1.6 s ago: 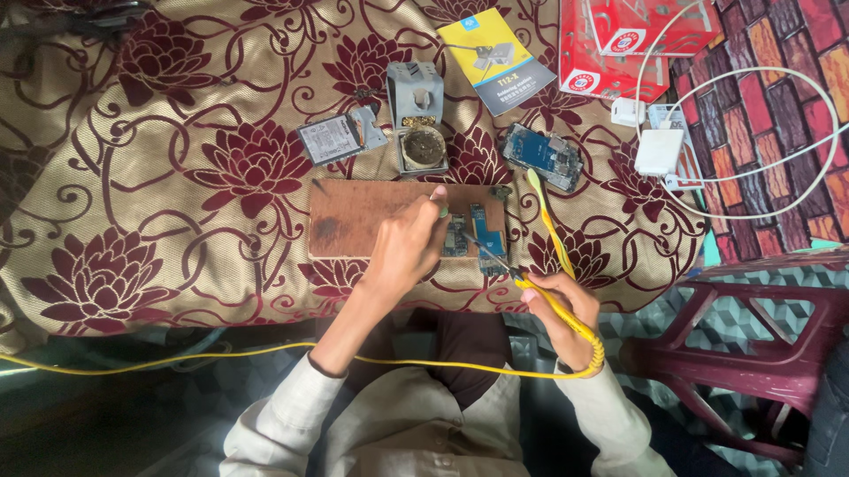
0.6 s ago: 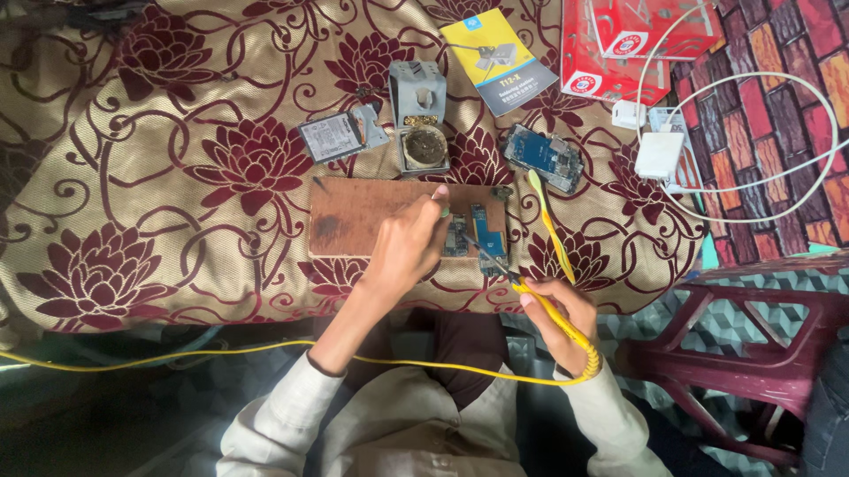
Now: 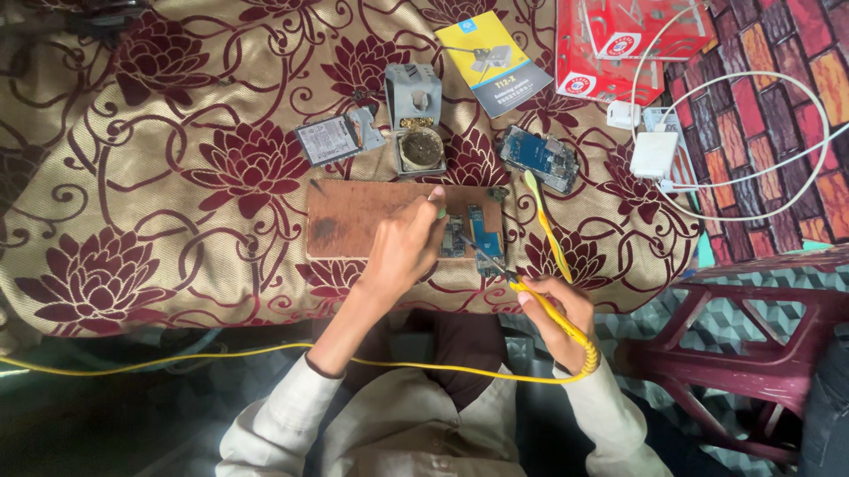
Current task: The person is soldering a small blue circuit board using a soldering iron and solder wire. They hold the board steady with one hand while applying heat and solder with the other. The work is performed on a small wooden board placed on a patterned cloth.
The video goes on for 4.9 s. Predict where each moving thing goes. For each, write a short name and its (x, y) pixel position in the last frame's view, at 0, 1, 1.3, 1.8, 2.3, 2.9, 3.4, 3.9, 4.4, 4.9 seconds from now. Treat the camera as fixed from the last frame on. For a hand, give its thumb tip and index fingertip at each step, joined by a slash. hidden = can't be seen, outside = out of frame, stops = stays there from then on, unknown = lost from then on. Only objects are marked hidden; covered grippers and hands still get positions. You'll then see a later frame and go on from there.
right hand: (524, 299)/(527, 286) (522, 298)/(526, 286) (524, 298)/(525, 285) (545, 291)/(539, 277) (525, 286)/(521, 274) stops

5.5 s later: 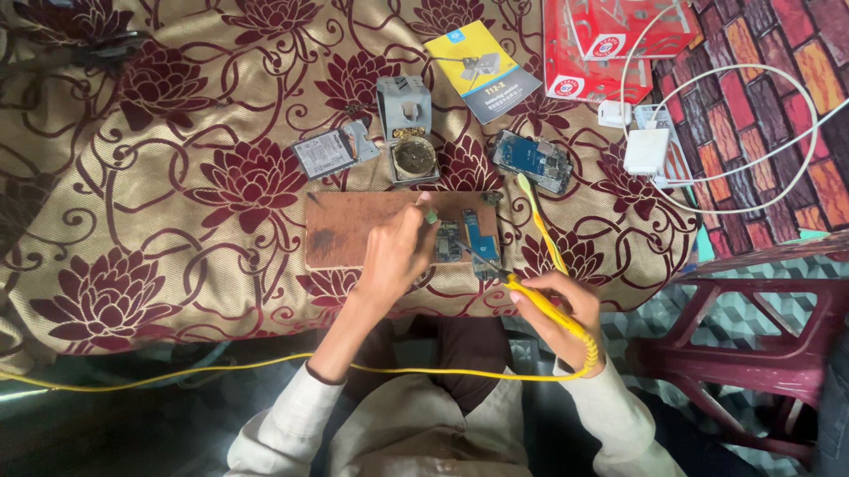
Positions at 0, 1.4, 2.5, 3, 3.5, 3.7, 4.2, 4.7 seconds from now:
right hand: (518, 297)/(525, 286) (524, 294)/(534, 295) (523, 289)/(531, 287) (529, 285)/(535, 282) (527, 281)/(536, 278) (529, 281)/(537, 279) (522, 293)/(529, 294) (529, 293)/(537, 294)

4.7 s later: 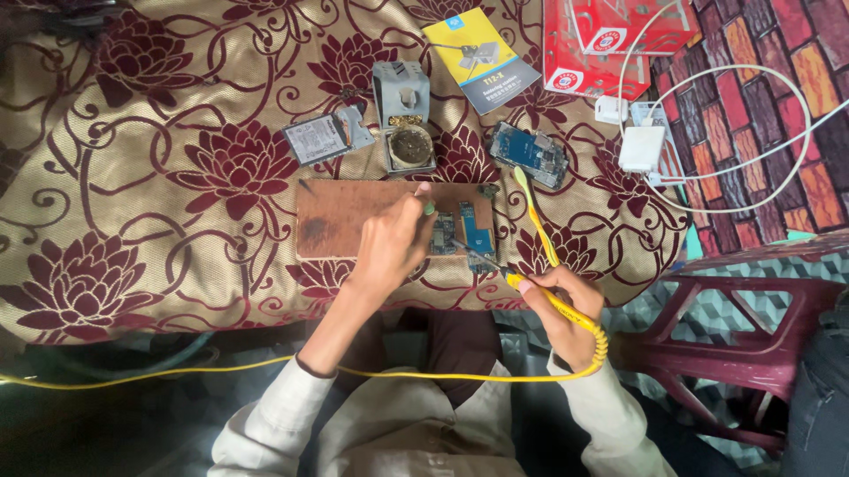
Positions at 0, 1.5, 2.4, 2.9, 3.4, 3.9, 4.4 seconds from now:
yellow soldering iron: (525, 285) (516, 283) (517, 283) (517, 283) (518, 282) (520, 275) (520, 257)
right hand: (525, 287)/(533, 289) (512, 284)/(527, 289) (512, 284)/(528, 290) (512, 284)/(528, 289) (514, 284)/(528, 289) (517, 277)/(530, 282) (516, 256)/(533, 260)

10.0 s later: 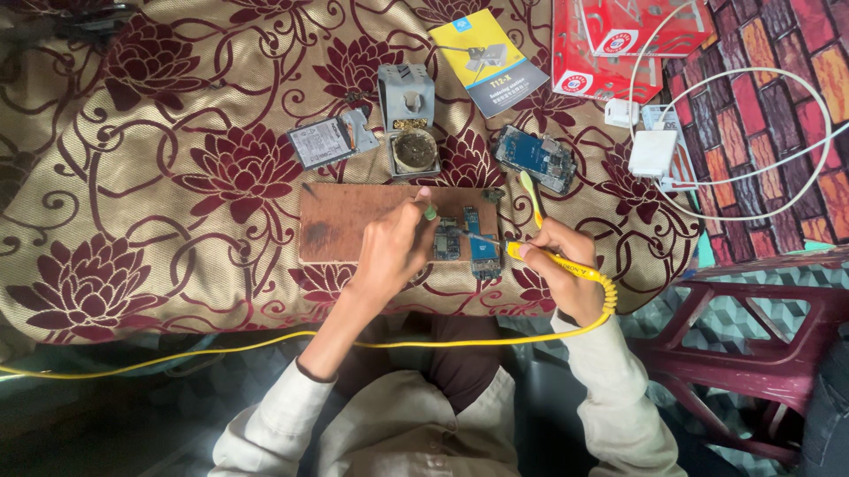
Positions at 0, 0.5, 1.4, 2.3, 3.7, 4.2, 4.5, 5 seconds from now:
right hand: (525, 252)/(537, 256) (524, 250)/(536, 256) (516, 251)/(529, 257) (516, 248)/(514, 232) (531, 261)/(524, 251) (518, 265)/(517, 258) stops

